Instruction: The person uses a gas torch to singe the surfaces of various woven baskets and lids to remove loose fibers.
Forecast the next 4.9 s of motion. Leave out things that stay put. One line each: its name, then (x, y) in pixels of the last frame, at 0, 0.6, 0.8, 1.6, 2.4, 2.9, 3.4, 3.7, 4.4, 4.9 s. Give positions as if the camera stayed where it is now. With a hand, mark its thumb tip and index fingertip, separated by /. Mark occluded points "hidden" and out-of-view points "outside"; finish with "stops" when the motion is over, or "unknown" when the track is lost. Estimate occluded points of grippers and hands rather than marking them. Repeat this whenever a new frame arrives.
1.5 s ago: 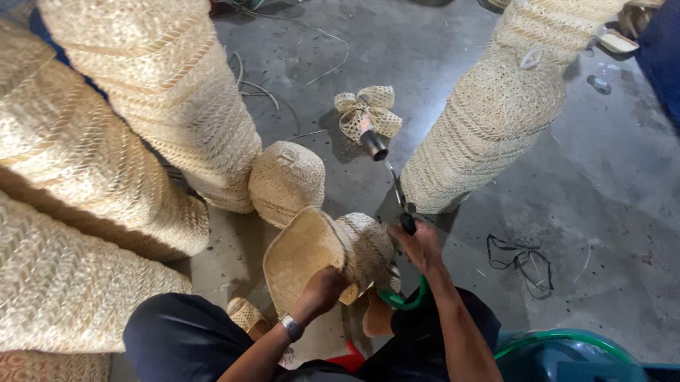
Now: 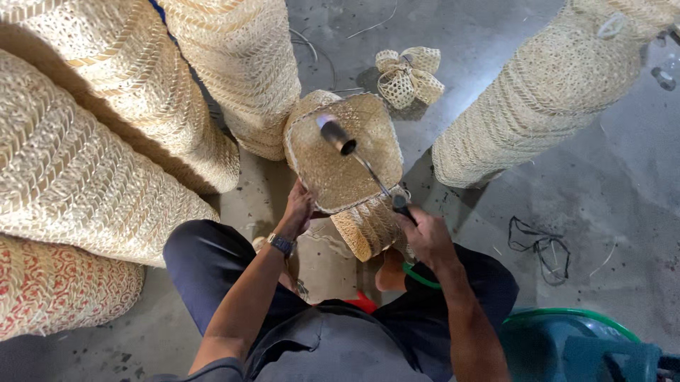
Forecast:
gas torch with green hose: (370, 173) (358, 163) (387, 156) (403, 166) (388, 186) (365, 143) (404, 125) (423, 112) (392, 148) (364, 185)
square woven basket: (346, 152) (340, 154) (339, 154) (324, 140) (298, 117) (313, 123) (334, 144) (359, 163) (367, 220) (337, 167)
left hand: (317, 185)/(315, 169) (313, 191)/(310, 164) (311, 194)/(308, 162) (303, 181)/(294, 158) (288, 167)/(280, 146) (307, 171)/(298, 157) (352, 210)/(352, 190) (308, 204)/(321, 206) (310, 212)/(317, 202) (292, 197)/(300, 187)
right hand: (398, 215)/(401, 209) (385, 207)/(391, 196) (405, 200)/(413, 206) (420, 209)/(428, 223) (408, 220)/(413, 224) (384, 188)/(389, 188) (381, 174)/(386, 183) (410, 167)/(418, 172) (410, 199)/(418, 195) (387, 218)/(392, 213)

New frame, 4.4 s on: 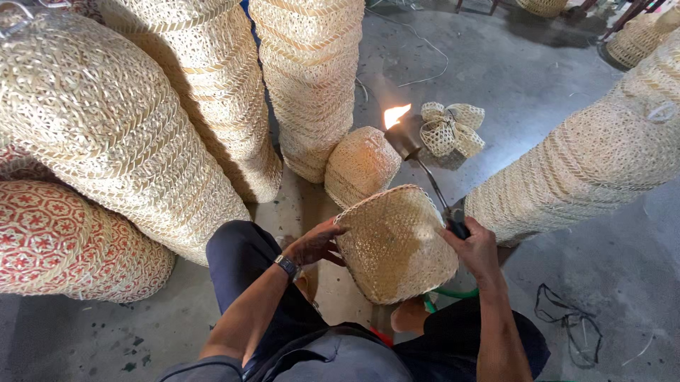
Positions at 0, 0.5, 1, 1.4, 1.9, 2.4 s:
gas torch with green hose: (431, 180) (398, 210) (387, 215) (405, 209) (417, 190) (431, 181)
square woven basket: (396, 244) (374, 190) (355, 152) (330, 134) (336, 139) (343, 151)
left hand: (343, 227)/(350, 219) (329, 209)/(335, 202) (318, 188)/(309, 172) (302, 181)/(287, 163) (304, 182)/(291, 165) (304, 181)/(298, 168)
right hand: (442, 231)/(450, 228) (416, 245)/(421, 242) (412, 245)/(418, 245) (425, 246)/(432, 250) (432, 227)/(443, 237) (447, 214)/(459, 233)

